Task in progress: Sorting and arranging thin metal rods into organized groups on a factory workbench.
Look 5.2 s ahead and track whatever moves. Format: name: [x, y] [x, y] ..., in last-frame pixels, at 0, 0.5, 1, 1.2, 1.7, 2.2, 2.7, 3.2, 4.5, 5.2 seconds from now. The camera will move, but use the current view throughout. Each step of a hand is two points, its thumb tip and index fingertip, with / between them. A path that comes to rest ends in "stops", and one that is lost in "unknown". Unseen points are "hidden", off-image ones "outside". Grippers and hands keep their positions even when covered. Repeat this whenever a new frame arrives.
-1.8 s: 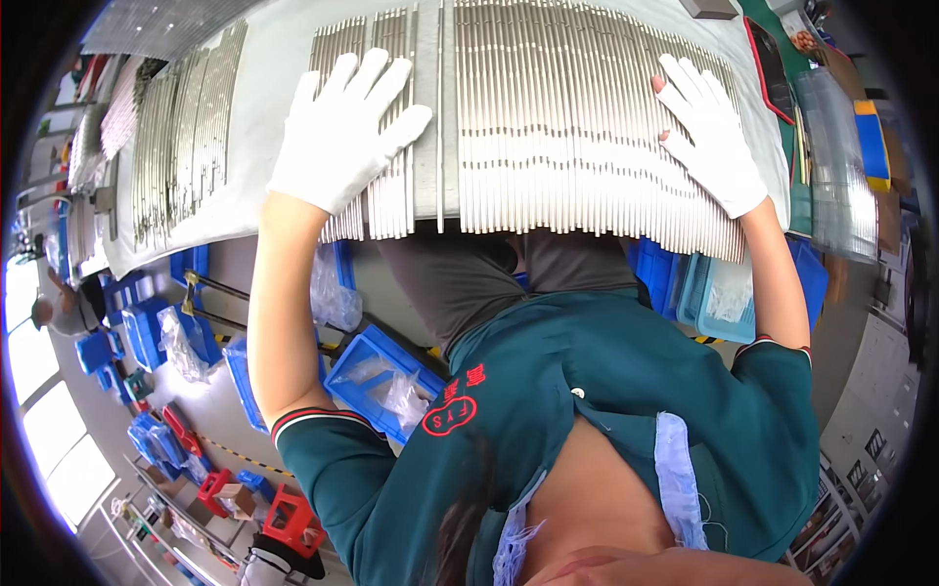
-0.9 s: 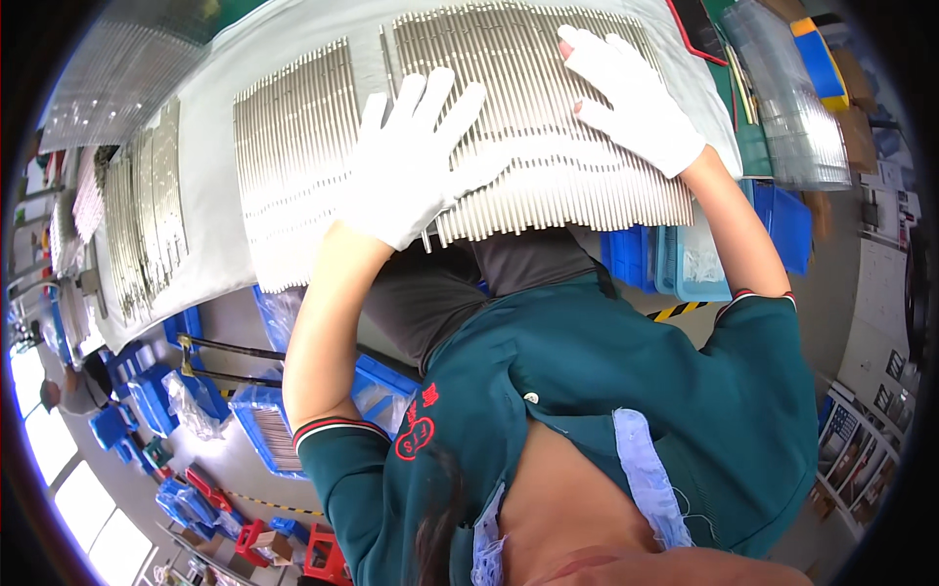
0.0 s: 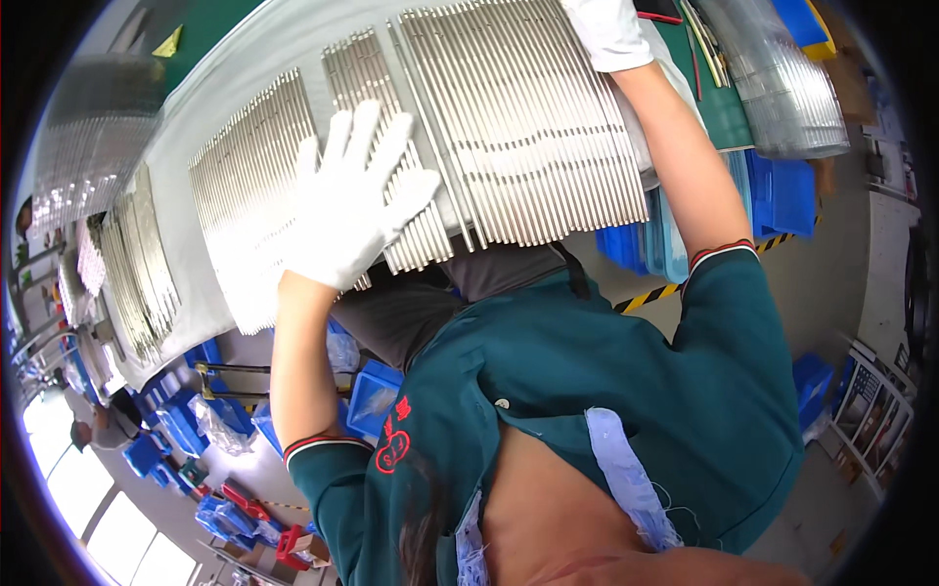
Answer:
row of thin metal rods: [455, 139] [450, 139] [470, 134] [473, 134] [424, 133] [385, 152] [374, 157] [368, 157] [386, 145] [409, 135]
left hand: [427, 184]/[400, 118] [529, 168]/[509, 94] [579, 171]/[563, 92] [562, 170]/[550, 97] [606, 217]/[604, 130] [618, 256]/[633, 181] [599, 255]/[610, 185] [445, 205]/[409, 146] [243, 196]/[213, 197] [270, 177]/[234, 184]
right hand: outside outside outside outside outside outside outside outside [391, 176]/[341, 138] [538, 175]/[494, 116]

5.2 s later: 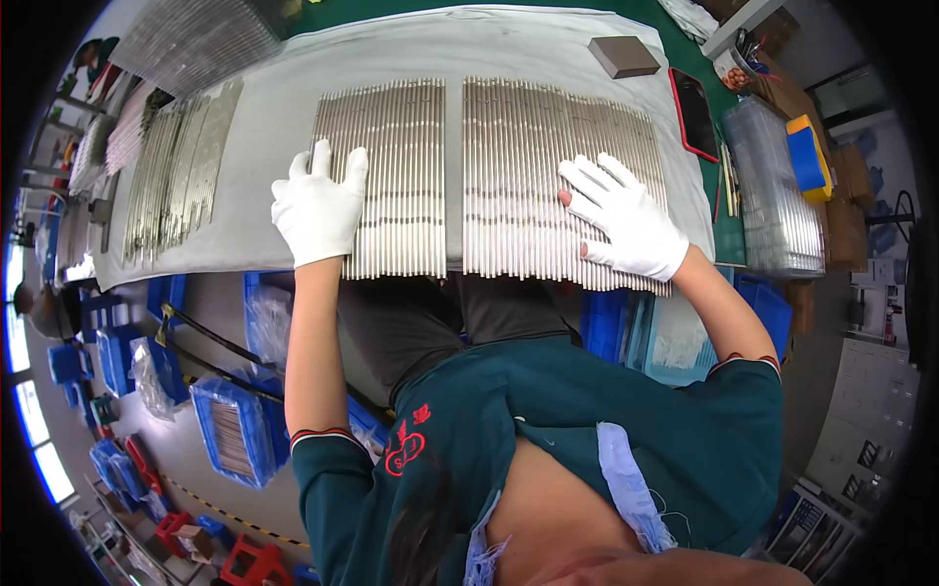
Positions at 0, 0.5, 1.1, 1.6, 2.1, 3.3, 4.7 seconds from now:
row of thin metal rods: [496, 179] [492, 179] [484, 178] [484, 179] [496, 174] [516, 183] [498, 181]
left hand: [360, 156]/[318, 146] [376, 162]/[335, 147] [454, 289]/[435, 218] [510, 293]/[511, 226] [558, 290]/[574, 236] [648, 312]/[672, 262] [591, 295]/[592, 214]
right hand: [580, 249]/[563, 192] [575, 244]/[559, 186] [409, 12]/[382, 52] [448, 16]/[417, 53] [506, 17]/[470, 46] [608, 44]/[579, 67] [587, 287]/[610, 217]

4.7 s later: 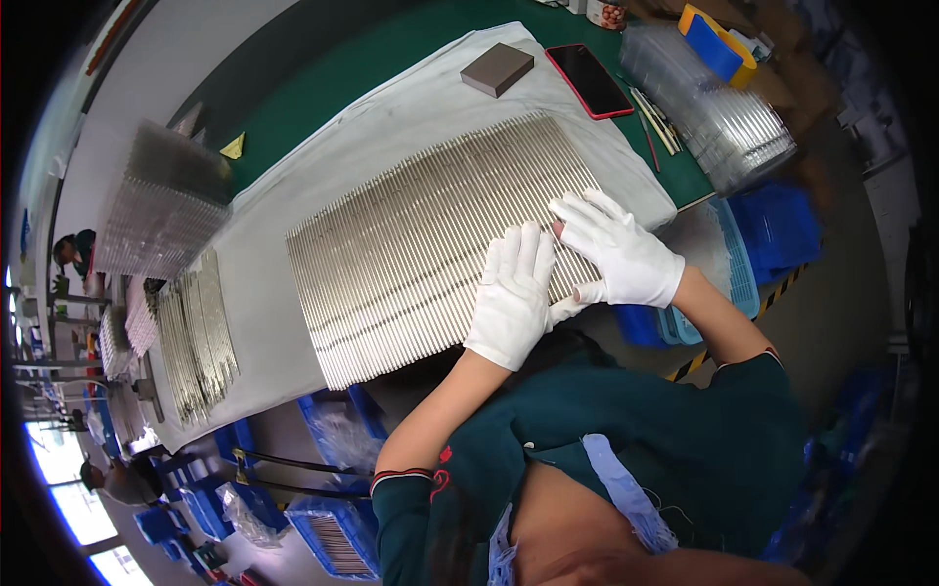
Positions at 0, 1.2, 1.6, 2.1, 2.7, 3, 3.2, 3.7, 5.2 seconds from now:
row of thin metal rods: [448, 246] [451, 246] [448, 247] [447, 249] [445, 249] [448, 246] [447, 245] [440, 247] [429, 253]
left hand: [580, 303]/[543, 232] [560, 310]/[538, 257] [554, 315]/[527, 252] [525, 332]/[499, 280] [478, 344]/[426, 289] [500, 338]/[454, 273] [499, 337]/[458, 274] [486, 371]/[461, 336] [412, 345]/[357, 301]
right hand: [569, 299]/[562, 225] [594, 305]/[577, 232] [582, 310]/[570, 227] [605, 307]/[589, 231] [597, 310]/[572, 235] [544, 331]/[514, 257] [515, 332]/[486, 268] [532, 345]/[497, 299] [624, 68]/[589, 54]

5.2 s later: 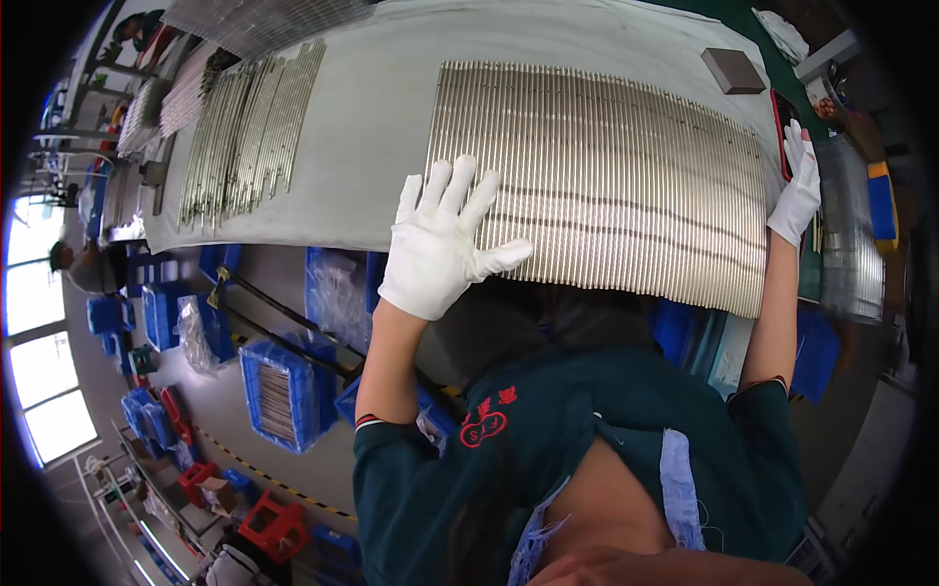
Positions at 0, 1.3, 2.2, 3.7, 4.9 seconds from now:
row of thin metal rods: [602, 179] [600, 177] [599, 173] [617, 180] [619, 187]
left hand: [525, 256]/[488, 176] [518, 310]/[476, 238] [510, 311]/[462, 237] [536, 323]/[502, 243] [481, 296]/[432, 232]
right hand: [815, 156]/[802, 124] [809, 154]/[796, 131] [808, 152]/[796, 129] [795, 149]/[790, 126] [800, 149]/[788, 127]

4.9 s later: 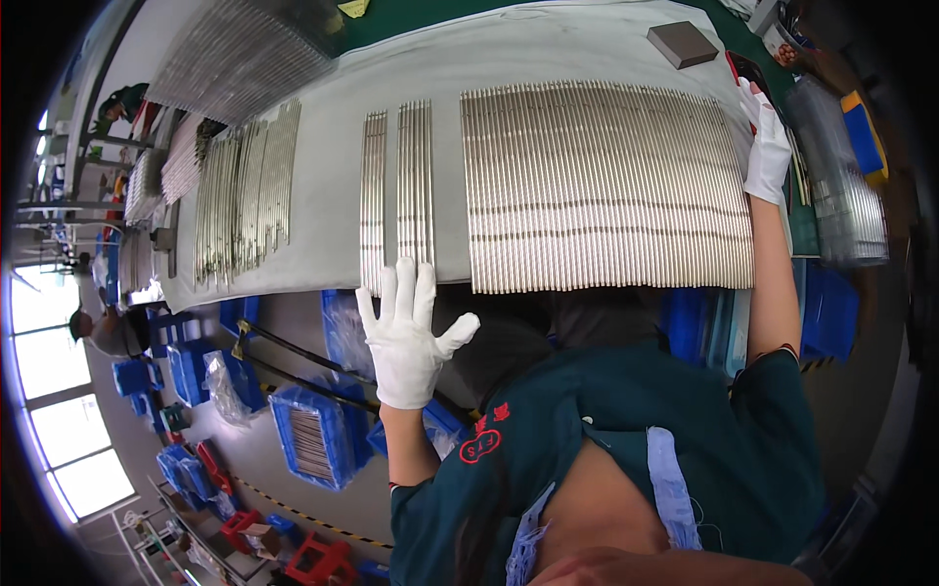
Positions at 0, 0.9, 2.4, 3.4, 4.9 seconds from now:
left hand: [475, 317]/[419, 264] [520, 320]/[472, 256] [528, 327]/[489, 261] [591, 330]/[581, 260] [609, 325]/[611, 256]

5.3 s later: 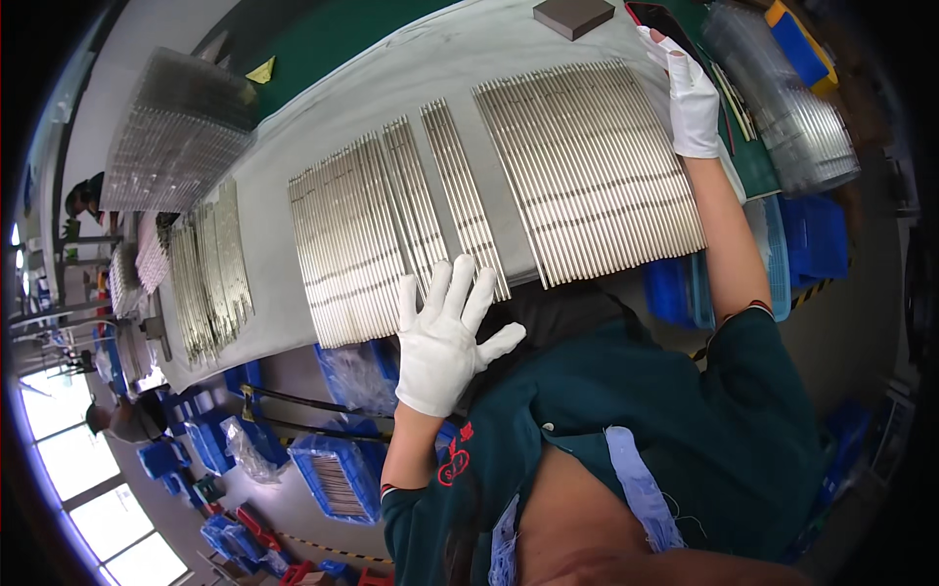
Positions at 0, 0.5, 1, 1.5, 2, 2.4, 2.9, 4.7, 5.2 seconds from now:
row of thin metal rods: [521, 190] [503, 190] [519, 190] [501, 192] [509, 188] [535, 176] [521, 183] [501, 185] [515, 179]
left hand: [517, 327]/[485, 270] [551, 326]/[529, 262] [577, 318]/[569, 250] [543, 324]/[525, 259] [575, 319]/[566, 251] [591, 315]/[586, 247] [563, 324]/[557, 260] [611, 312]/[618, 249] [607, 308]/[610, 244]
right hand: [669, 48]/[648, 32] [670, 48]/[646, 32] [663, 50]/[645, 31] [670, 52]/[651, 34] [670, 52]/[651, 34] [669, 53]/[646, 35] [670, 58]/[648, 38] [688, 58]/[670, 23] [714, 52]/[671, 27]

